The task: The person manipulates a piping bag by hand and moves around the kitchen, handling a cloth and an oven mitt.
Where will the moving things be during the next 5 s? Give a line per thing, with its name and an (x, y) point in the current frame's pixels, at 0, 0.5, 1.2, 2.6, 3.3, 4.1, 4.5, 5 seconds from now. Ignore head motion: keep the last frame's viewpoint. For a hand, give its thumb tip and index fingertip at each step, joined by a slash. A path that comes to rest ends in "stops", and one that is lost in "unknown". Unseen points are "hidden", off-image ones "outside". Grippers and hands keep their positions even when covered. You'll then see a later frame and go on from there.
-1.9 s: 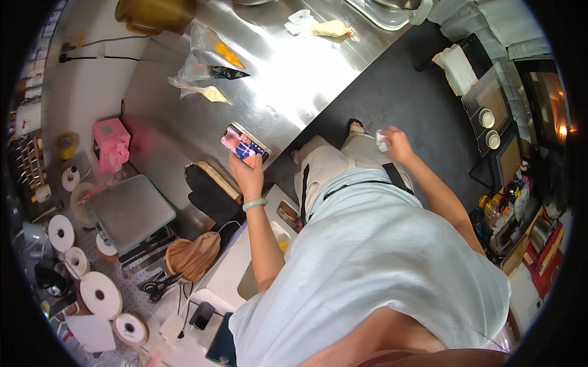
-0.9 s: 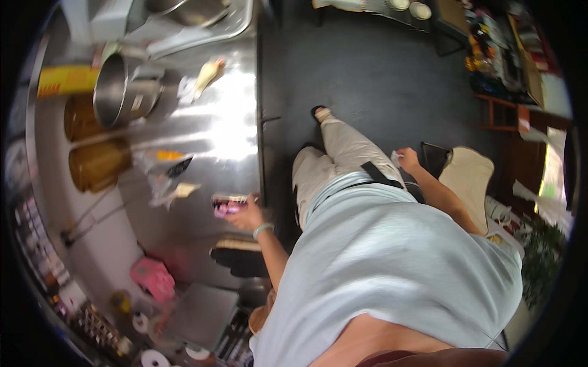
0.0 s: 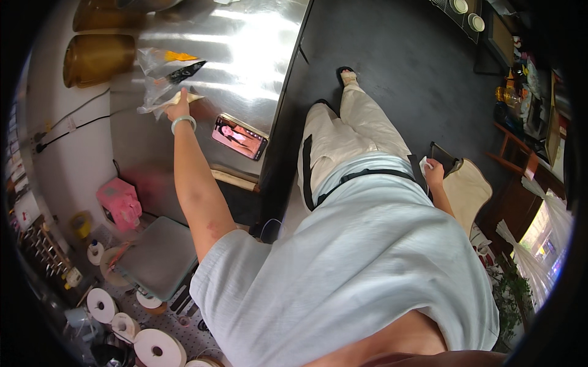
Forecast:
small piping bag with cream filling: (178, 100) (167, 129) (283, 91) (312, 43) (294, 68) (269, 81) stops
crumpled white wiping cloth: (424, 165) (369, 89) (251, 53) stops
left hand: (185, 91)/(170, 106) (182, 121)/(178, 120) (306, 107)/(273, 96) (306, 37)/(344, 57) (244, 59)/(304, 49) (245, 65)/(289, 79) (265, 65)/(305, 81) (259, 66)/(311, 74)
right hand: (426, 165)/(428, 160) (376, 89)/(372, 82) (272, 86)/(275, 96) (314, 88)/(303, 82) (326, 95)/(334, 90) (346, 98)/(346, 87) (335, 95)/(335, 78) (339, 89)/(323, 61)

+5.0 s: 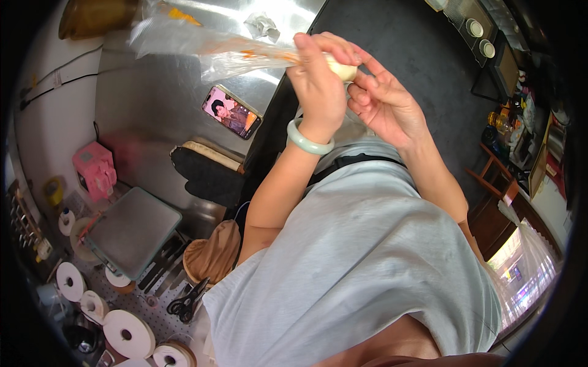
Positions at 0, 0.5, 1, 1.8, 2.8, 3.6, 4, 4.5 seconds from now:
small piping bag with cream filling: (289, 59) (292, 56) (303, 60) (343, 11) outside outside outside outside
left hand: (288, 37)/(339, 59) (289, 40)/(342, 67) (300, 36)/(342, 65) outside/(377, 11) outside outside outside outside
right hand: (366, 81)/(349, 48) (367, 72)/(353, 50) (376, 81)/(355, 50) (401, 19)/outside outside outside outside outside

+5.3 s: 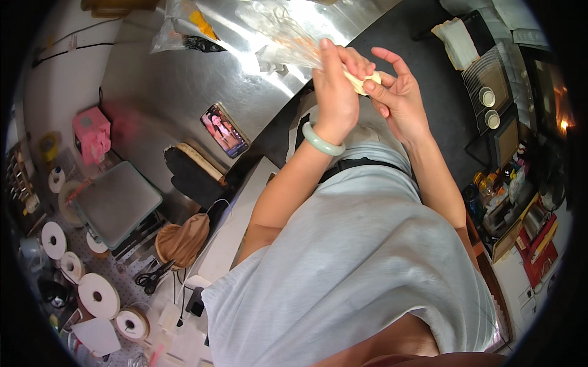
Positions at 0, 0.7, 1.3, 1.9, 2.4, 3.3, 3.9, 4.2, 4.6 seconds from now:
small piping bag with cream filling: (320, 59) (328, 56) (326, 68) (342, 49) (330, 60) (313, 60) (309, 58) (305, 68) (300, 61)
left hand: (319, 40)/(348, 69) (332, 39)/(354, 74) (312, 36)/(334, 68) (304, 38)/(323, 63) (306, 47)/(327, 73) (308, 39)/(336, 72) (304, 36)/(331, 68) (297, 48)/(327, 67) (296, 40)/(318, 61)
right hand: (366, 83)/(369, 55) (376, 95)/(361, 62) (367, 93)/(361, 64) (353, 88)/(360, 55) (351, 89)/(351, 59) (362, 91)/(348, 64) (365, 83)/(351, 65) (345, 99)/(357, 51) (348, 96)/(348, 46)

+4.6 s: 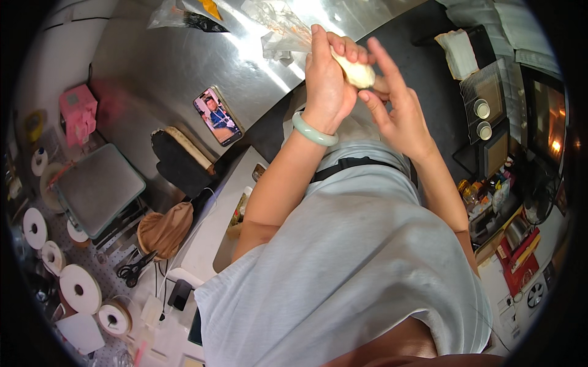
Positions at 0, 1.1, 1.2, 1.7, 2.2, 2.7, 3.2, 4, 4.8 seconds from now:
small piping bag with cream filling: (320, 50) (240, 51) (232, 46) (166, 53) (182, 35) (180, 47) stops
crumpled white wiping cloth: (277, 49) (277, 49) (277, 49) (273, 46) (324, 4) outside outside outside hidden
black and tan oven mitt: (182, 161) (182, 161) (182, 161) (182, 161) (182, 161) (182, 161) (182, 161) (190, 158) (161, 121)
left hand: (317, 27)/(338, 52) (240, 39)/(258, 56) (232, 41)/(249, 55) (165, 54)/(181, 57) (181, 38)/(178, 40) (161, 181)/(168, 179) (170, 201)/(179, 172) (208, 191)/(206, 185) (189, 159)/(179, 150)
right hand: (365, 93)/(372, 42) (298, 89)/(289, 43) (279, 87)/(272, 39) (278, 58)/(267, 38) (337, 9)/(329, 1) (311, 50)/(300, 33) (306, 84)/(295, 72) (240, 126)/(230, 97) (232, 193)/(202, 193)

